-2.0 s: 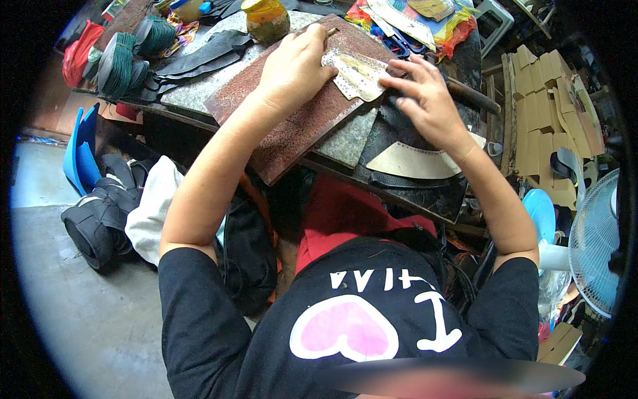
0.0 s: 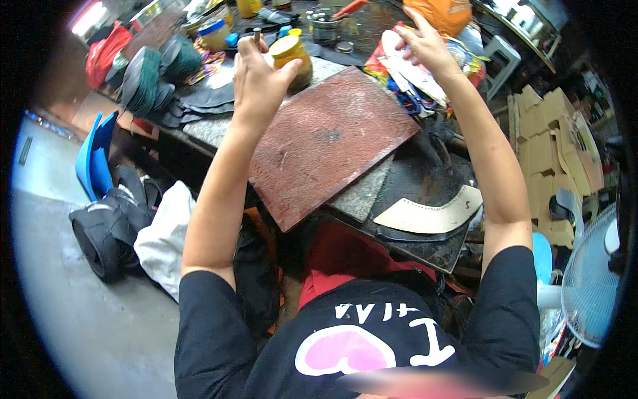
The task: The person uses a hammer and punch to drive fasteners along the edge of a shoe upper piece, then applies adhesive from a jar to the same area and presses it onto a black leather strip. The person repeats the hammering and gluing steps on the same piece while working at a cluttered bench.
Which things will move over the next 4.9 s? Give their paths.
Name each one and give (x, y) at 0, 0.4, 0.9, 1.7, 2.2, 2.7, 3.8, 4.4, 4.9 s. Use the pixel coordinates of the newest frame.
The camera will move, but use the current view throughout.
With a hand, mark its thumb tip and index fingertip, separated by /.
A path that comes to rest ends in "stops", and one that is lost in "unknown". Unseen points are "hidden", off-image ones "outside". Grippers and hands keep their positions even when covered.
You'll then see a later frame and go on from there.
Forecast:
curved cream template marked 5: (431, 217) (431, 217) (431, 217) (431, 217) (431, 217) (431, 217) (436, 224) (439, 222) (468, 198)
curved black leather strip: (419, 236) (419, 236) (419, 236) (419, 236) (419, 236) (419, 236) (419, 236) (419, 236) (419, 222)
glue jar with yellow lid: (292, 62) (291, 71) (299, 61) (297, 63) (296, 62) (290, 58) (340, 97) stops
metal punch: (257, 37) (253, 49) (269, 51) (268, 51) (267, 50) (261, 50) (381, 225) (389, 251) (410, 273)
left hand: (306, 65)/(271, 51) (298, 65)/(267, 54) (310, 74)/(275, 56) (313, 74)/(275, 56) (310, 73)/(271, 57) (304, 69)/(266, 55) (385, 237)/(388, 220) (389, 245)/(384, 244) (402, 264)/(395, 263)
right hand: (400, 28)/(409, 10) (259, 46)/(254, 22) (285, 60)/(264, 33) (283, 53)/(284, 17) (292, 60)/(293, 38) (320, 71)/(317, 61) (470, 206)/(477, 180) (505, 204)/(492, 177) (517, 203)/(523, 175)

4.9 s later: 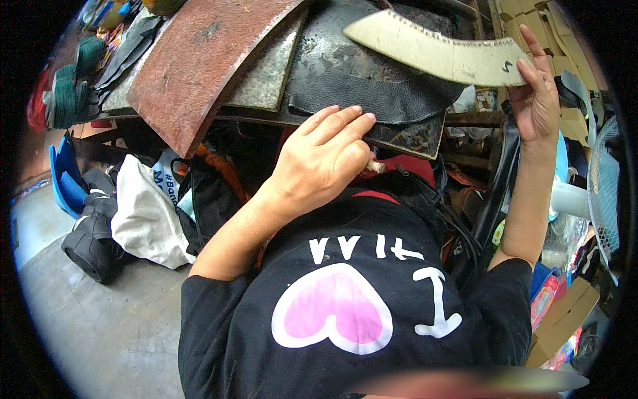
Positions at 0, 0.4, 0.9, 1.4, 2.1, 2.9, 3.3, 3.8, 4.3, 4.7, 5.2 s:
curved cream template marked 5: (439, 55) (443, 85) (406, 109) (405, 109) (408, 125) (400, 108) (400, 109) (399, 110) (398, 110) (401, 110) (393, 115)
curved black leather strip: (379, 98) (375, 105) (399, 82) (400, 84) (398, 92) hidden hidden hidden hidden hidden hidden
metal punch: (375, 167) (335, 163) (341, 133) (343, 113) (321, 138) (333, 150) (332, 147) (334, 144) (356, 128) (358, 130) (339, 140)
left hand: (363, 156)/(346, 156) (341, 141)/(315, 145) (344, 136)/(322, 124) (336, 122)/(326, 101) (333, 145)/(312, 131) (323, 144)/(309, 139) (317, 145)/(307, 141) (315, 144)/(308, 138) (340, 133)/(332, 123) (339, 132)/(334, 121) (336, 147)/(325, 129)
right hand: (515, 63)/(514, 31) (519, 73)/(508, 32) (468, 78)/(465, 43) (471, 78)/(464, 43) (470, 87)/(462, 52) (452, 76)/(449, 44) (449, 80)/(447, 46) (448, 80)/(448, 46) (450, 79)/(449, 52) (445, 79)/(457, 43) (444, 82)/(450, 51)

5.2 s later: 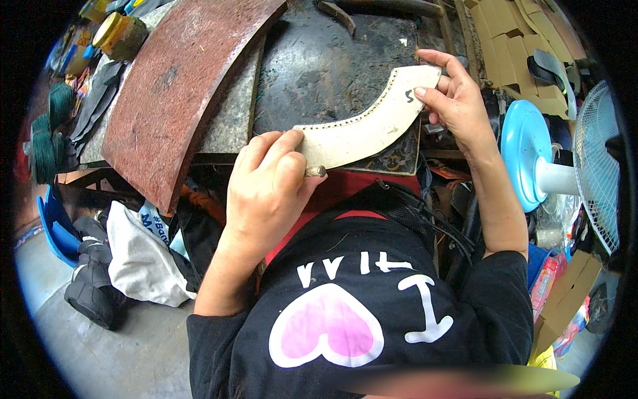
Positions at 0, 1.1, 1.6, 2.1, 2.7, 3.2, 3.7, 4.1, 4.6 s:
curved cream template marked 5: (367, 133) (367, 134) (368, 132) (376, 126) (393, 108) (398, 108) (398, 109) (393, 113) (389, 119)
metal punch: (315, 172) (317, 178) (337, 180) (364, 175) (395, 165) (403, 162) (402, 159) (399, 157) (395, 154)
left hand: (313, 178)/(299, 164) (318, 174)/(294, 172) (318, 178)/(311, 171) (345, 178)/(337, 169) (373, 169)/(370, 160) (377, 164)/(376, 156) (377, 160)/(374, 154) (375, 159)/(372, 152) (371, 155)/(369, 148)
right hand: (415, 90)/(418, 55) (422, 85)/(419, 54) (420, 86)/(417, 56) (417, 86)/(416, 58) (417, 88)/(417, 60) (426, 74)/(424, 53) (415, 73)/(414, 64) (413, 97)/(402, 84) (406, 119)/(391, 100)

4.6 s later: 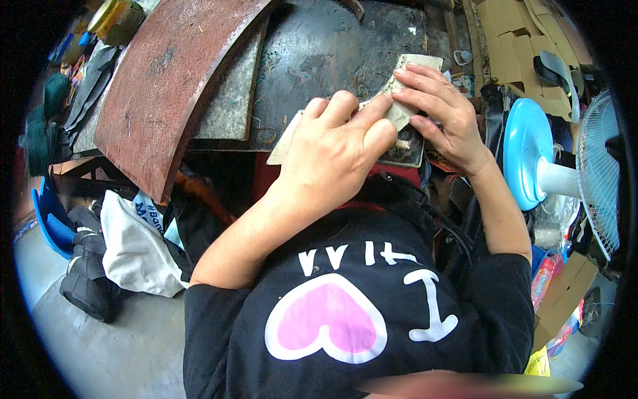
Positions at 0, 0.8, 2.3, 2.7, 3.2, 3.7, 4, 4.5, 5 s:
curved cream template marked 5: (395, 108) (364, 125) (342, 125) (326, 130) (337, 125) (376, 116) (381, 112) (375, 115) (369, 119)
hammer: (355, 9) (355, 9) (355, 9) (355, 9) (355, 9) (355, 9) outside (436, 67) (432, 92)
metal punch: (401, 145) (340, 139) (300, 193) (297, 190) (331, 152) (349, 141) (346, 136) stops
left hand: (376, 145)/(374, 137) (334, 143)/(324, 137) (286, 164)/(273, 181) (282, 179)/(270, 177) (307, 157)/(298, 152) (334, 145)/(324, 136) stops
right hand: (412, 110)/(398, 89) (387, 134)/(377, 108) (387, 132)/(362, 111) (366, 148)/(334, 111) (361, 147)/(334, 111) (384, 40)/(363, 8) outside (451, 90)/(452, 73) (438, 114)/(438, 95)

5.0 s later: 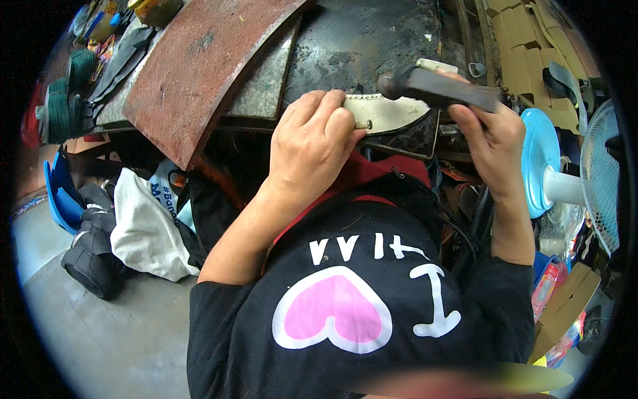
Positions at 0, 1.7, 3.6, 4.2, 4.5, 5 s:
curved cream template marked 5: (387, 112) (381, 111) outside stops
hammer: (444, 90) (408, 12) hidden (444, 27) stops
metal punch: (363, 125) (319, 152) outside outside outside outside
left hand: (357, 132)/(344, 120) (321, 149)/(306, 143) outside outside outside outside
right hand: (448, 108)/(449, 93) (441, 33)/(440, 13) outside outside outside (336, 2)/outside

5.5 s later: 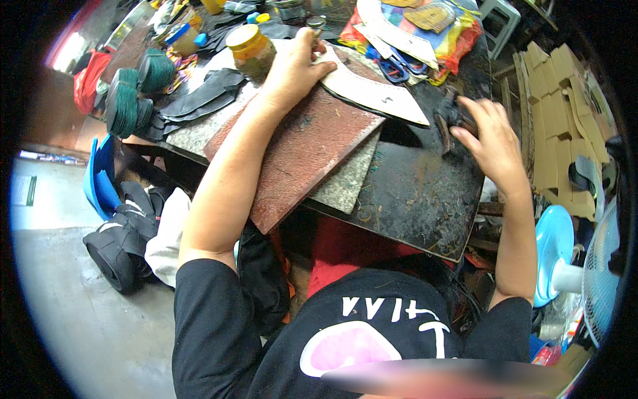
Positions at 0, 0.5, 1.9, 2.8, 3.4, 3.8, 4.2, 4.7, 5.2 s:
hammer: (457, 120) (442, 64) (382, 43) (376, 62) outside (370, 58) (373, 63) (368, 56) (377, 51)
metal punch: (316, 35) (328, 36) (329, 26) (304, 28) (331, 26) (320, 26) (297, 26) (322, 25) (326, 26)
left hand: (335, 66)/(316, 44) (332, 64)/(321, 45) (334, 37)/(329, 30) (315, 30)/(317, 31) (336, 39)/(330, 32) (326, 34)/(322, 31) (314, 29)/(317, 31) (331, 38)/(326, 32) (333, 40)/(327, 31)
right hand: (461, 132)/(467, 105) (458, 96)/(456, 69) (409, 57)/(403, 32) (397, 81)/(394, 57) (429, 1)/outside (394, 75)/(392, 53) (394, 83)/(394, 59) (396, 63)/(393, 42) (403, 71)/(402, 48)

